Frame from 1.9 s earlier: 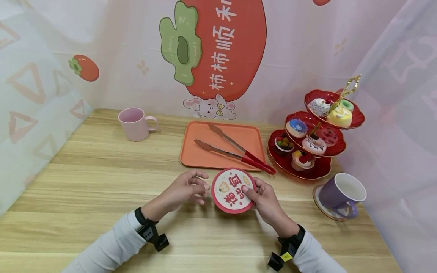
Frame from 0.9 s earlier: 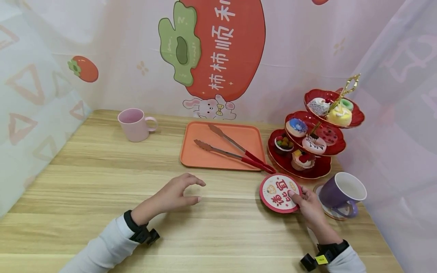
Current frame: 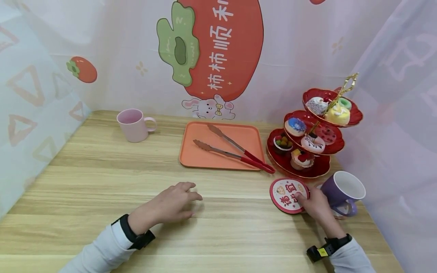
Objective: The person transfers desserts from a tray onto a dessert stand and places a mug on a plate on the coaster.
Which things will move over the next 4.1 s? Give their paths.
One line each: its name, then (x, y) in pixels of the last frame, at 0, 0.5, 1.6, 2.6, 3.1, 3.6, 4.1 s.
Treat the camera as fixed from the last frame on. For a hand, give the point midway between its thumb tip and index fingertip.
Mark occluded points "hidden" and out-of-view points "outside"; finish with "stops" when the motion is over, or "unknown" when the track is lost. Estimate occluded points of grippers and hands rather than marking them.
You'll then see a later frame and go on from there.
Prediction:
left hand: (194, 208) (193, 209) (192, 209) (191, 209) (181, 173) (144, 138) (132, 132)
right hand: (298, 192) (301, 195) (260, 194) (232, 215) (232, 217) (231, 219) (233, 221)

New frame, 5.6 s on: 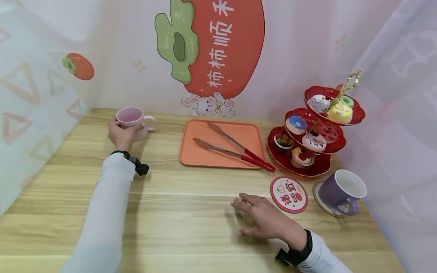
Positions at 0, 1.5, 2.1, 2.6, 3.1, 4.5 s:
pink mug: (132, 124) (187, 150) (211, 173) (217, 180) (223, 180) (292, 183)
left hand: (127, 120) (180, 149) (204, 177) (211, 183) (213, 183) (206, 212)
right hand: (232, 220) (229, 194) (227, 190) (230, 198) (238, 196) (306, 205)

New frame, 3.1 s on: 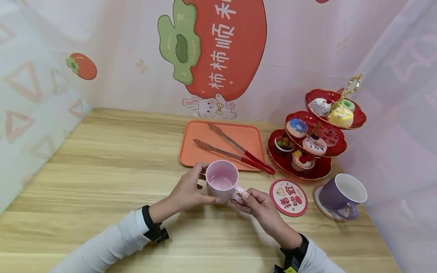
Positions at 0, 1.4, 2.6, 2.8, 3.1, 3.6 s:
pink mug: (223, 181) (291, 186) (299, 189) stops
left hand: (213, 184) (206, 213) stops
right hand: (237, 198) (306, 208) (314, 206) (314, 206) (316, 208) (319, 213)

